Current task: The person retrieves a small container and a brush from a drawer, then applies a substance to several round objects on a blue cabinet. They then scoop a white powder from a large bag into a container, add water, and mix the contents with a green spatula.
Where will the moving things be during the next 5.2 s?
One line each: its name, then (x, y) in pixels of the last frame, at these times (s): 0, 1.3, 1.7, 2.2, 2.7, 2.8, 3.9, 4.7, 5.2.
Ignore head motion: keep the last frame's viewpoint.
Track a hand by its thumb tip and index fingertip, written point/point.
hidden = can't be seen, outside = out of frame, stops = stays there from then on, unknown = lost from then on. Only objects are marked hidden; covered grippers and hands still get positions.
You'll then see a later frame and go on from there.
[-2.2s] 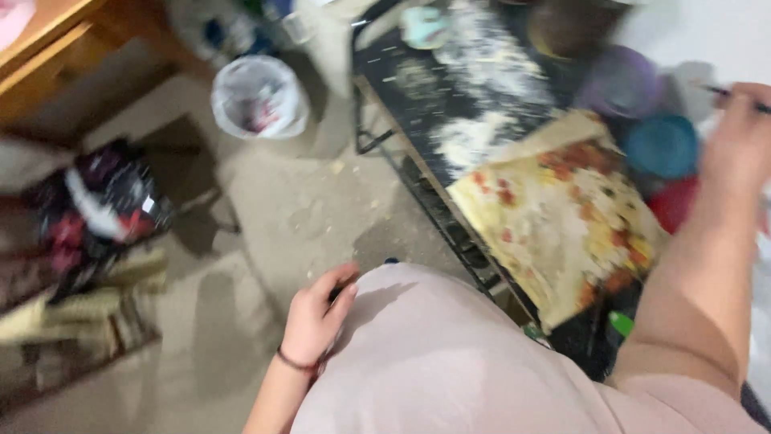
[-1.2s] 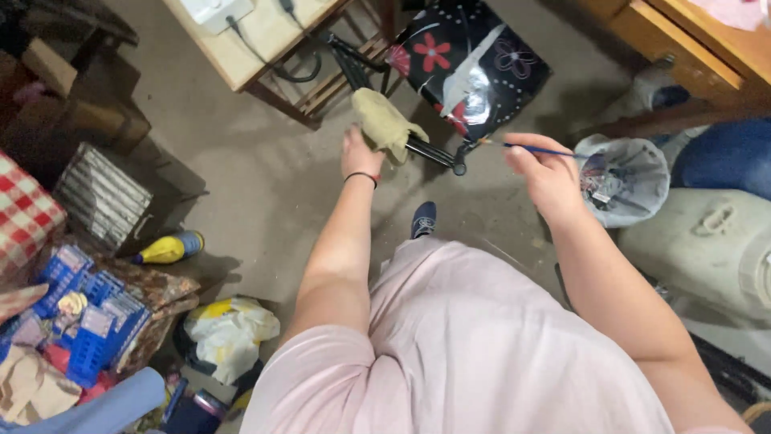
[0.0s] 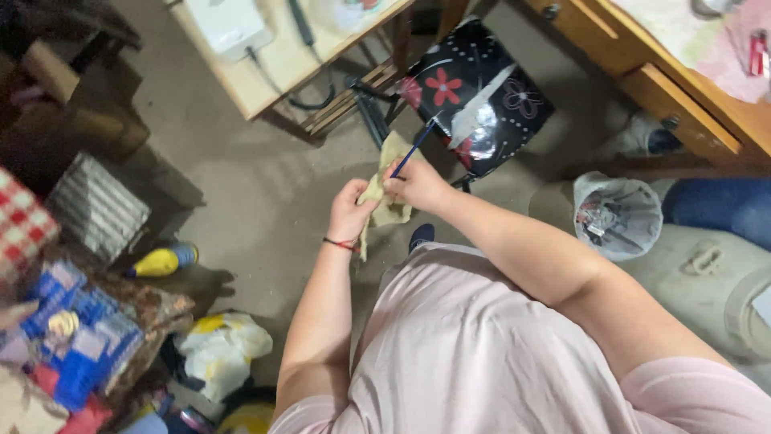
thin blue brush: (411, 152) (683, 161) (630, 143) hidden hidden hidden hidden hidden hidden
yellowish cloth rag: (388, 193) (441, 154) (441, 154) hidden hidden hidden hidden hidden hidden
wooden desk drawer: (681, 115) (660, 123) (644, 134) (677, 106) stops
left hand: (375, 197)/(369, 184) (629, 159)/(643, 144) (609, 183)/(622, 168) (623, 201)/(627, 184) (651, 349)/(652, 341) (654, 428)/(655, 414) outside outside outside
right hand: (387, 179)/(386, 176) (690, 182)/(689, 170) (653, 155)/(646, 143) (676, 392)/(676, 382) outside outside outside outside outside

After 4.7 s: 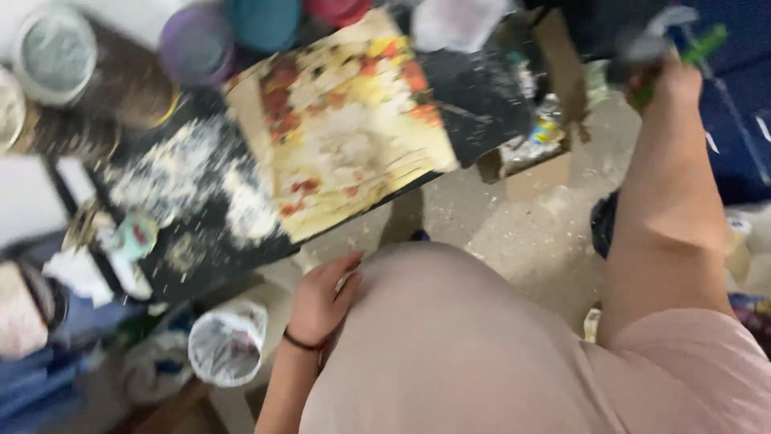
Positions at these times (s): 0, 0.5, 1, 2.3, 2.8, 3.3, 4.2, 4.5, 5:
gray-blue mixing bowl: (644, 54) (301, 167) (218, 194) (212, 194) (205, 194) (184, 211) (184, 211) hidden hidden
green spatula: (689, 58) (340, 173) (239, 205) (405, 105) (429, 130) (392, 129) (330, 127) stops
white-rimmed canister of cream powder: (42, 124) (42, 124) (42, 124) (42, 124) (42, 124) (42, 124) (18, 214) (148, 234) (542, 246)
thin metal tool: (455, 111) (455, 111) (455, 111) hidden (413, 155) hidden hidden hidden hidden
left hand: (355, 277)/(358, 256) (300, 289)/(306, 268) (225, 293)/(231, 278) (329, 231)/(321, 192) (201, 205)/(188, 173) (108, 166)/(64, 148) (7, 287)/outside (109, 312)/(61, 290) (519, 301)/(531, 278)
right hand: (680, 41)/(675, 52) (335, 191)/(335, 181) (251, 219)/(243, 197) (411, 119)/(422, 98) (441, 157)/(448, 133) unknown

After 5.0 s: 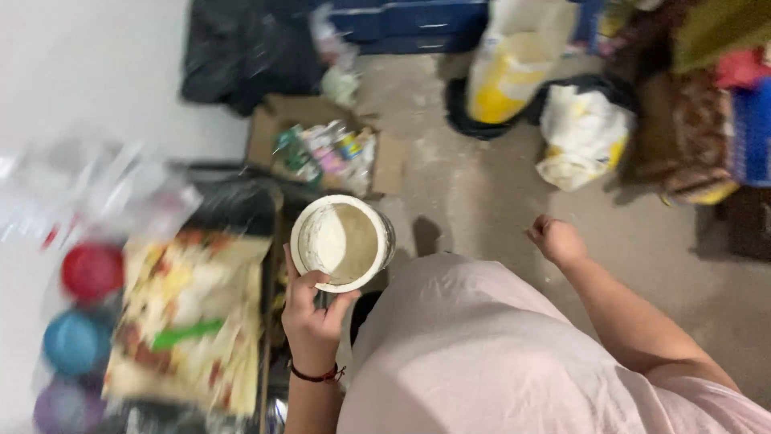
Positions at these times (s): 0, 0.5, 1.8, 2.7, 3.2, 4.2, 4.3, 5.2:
white-rimmed canister of cream powder: (341, 242) (447, 61) (477, 42) (479, 49) (476, 32) outside outside (503, 0)
clear plastic scoop cup: hidden hidden hidden hidden (514, 60) outside outside outside
left hand: (352, 293)/(326, 281) (449, 95)/(430, 78) (482, 53)/(470, 49) (483, 61)/(470, 56) (479, 50)/(466, 41) outside outside (501, 28)/(491, 14)
right hand: (526, 231)/(535, 237) (554, 180)/(563, 164) (505, 67)/(521, 54) (497, 94)/(497, 95) (516, 58)/(523, 51) outside outside outside

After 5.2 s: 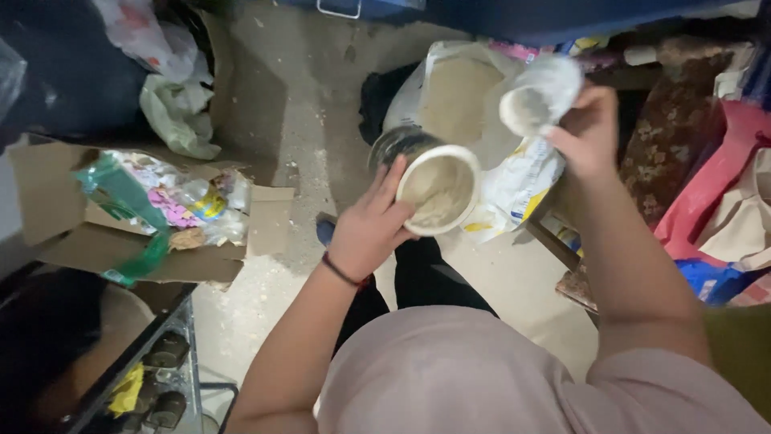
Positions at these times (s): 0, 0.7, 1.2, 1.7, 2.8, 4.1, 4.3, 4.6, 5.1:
white-rimmed canister of cream powder: (430, 182) (395, 191) (399, 186) (405, 200) (483, 143) (366, 272) (319, 335) outside outside
clear plastic scoop cup: (541, 96) hidden hidden hidden (548, 128) hidden hidden hidden hidden
left hand: (417, 230)/(404, 217) (393, 224)/(378, 221) (393, 221)/(377, 215) (399, 234)/(384, 220) (481, 207)/(458, 180) (375, 318)/(345, 316) (342, 375)/(313, 384) outside outside
right hand: (539, 134)/(570, 108) (461, 87)/(450, 76) (448, 138)/(455, 123) (425, 136)/(423, 126) (533, 183)/(544, 190) (492, 120)/(498, 111) (490, 127)/(491, 121) (449, 145)/(449, 135) (204, 412)/(205, 391)

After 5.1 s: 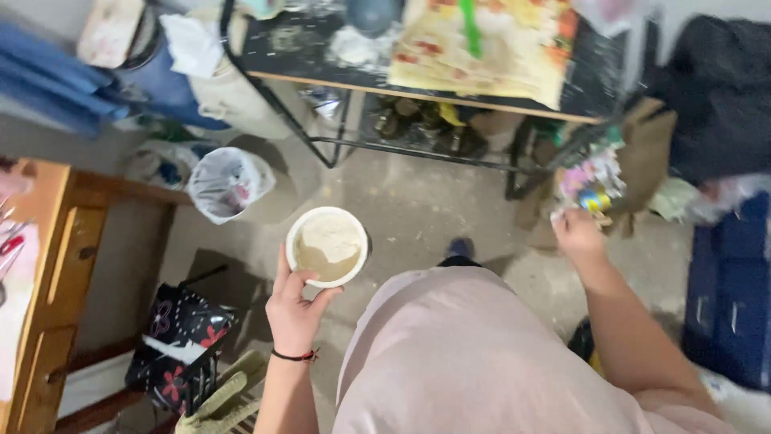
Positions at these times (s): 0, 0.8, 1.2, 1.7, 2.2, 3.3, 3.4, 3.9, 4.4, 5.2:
green spatula: (470, 27) outside outside outside outside outside outside outside outside outside
white-rimmed canister of cream powder: (326, 247) (248, 44) outside outside outside outside outside outside outside outside
left hand: (338, 285)/(314, 278) (257, 82)/(229, 71) (260, 0)/outside outside (277, 3)/outside (287, 1)/outside (287, 2)/outside (291, 7)/outside (299, 30)/outside (304, 34)/outside
right hand: (560, 217)/(562, 216) (477, 5)/(486, 7) outside outside outside outside (375, 1)/outside outside outside outside

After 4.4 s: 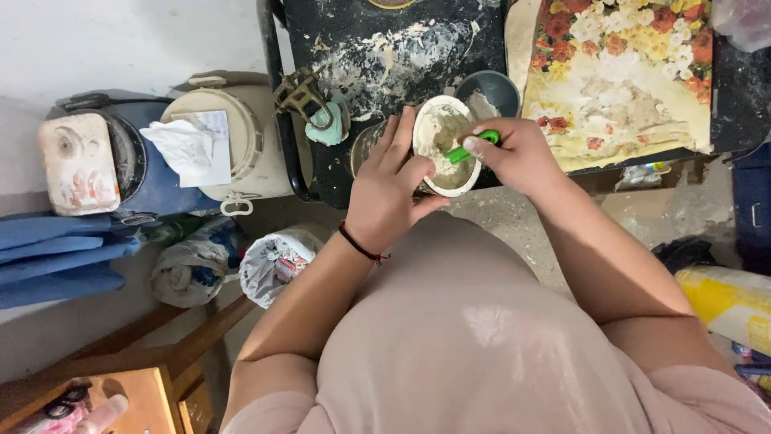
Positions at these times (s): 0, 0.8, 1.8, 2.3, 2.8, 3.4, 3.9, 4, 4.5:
green spatula: (467, 148) (507, 120) (459, 137) (475, 143) (535, 98) (522, 89) (551, 85) (535, 95) (466, 151)
left hand: (446, 197)/(424, 172) (448, 196)/(424, 170) (450, 202)/(431, 178) (447, 200)/(429, 175) (446, 192)/(419, 168) (438, 190)/(406, 170) (440, 192)/(409, 169) (440, 197)/(413, 173) (447, 199)/(427, 174)
right hand: (466, 140)/(471, 132) (542, 95)/(534, 99) (459, 143)/(456, 132) (491, 122)/(491, 121) (569, 75)/(558, 81) (523, 95)/(523, 84) (574, 76)/(570, 73) (555, 91)/(548, 82) (467, 141)/(468, 135)

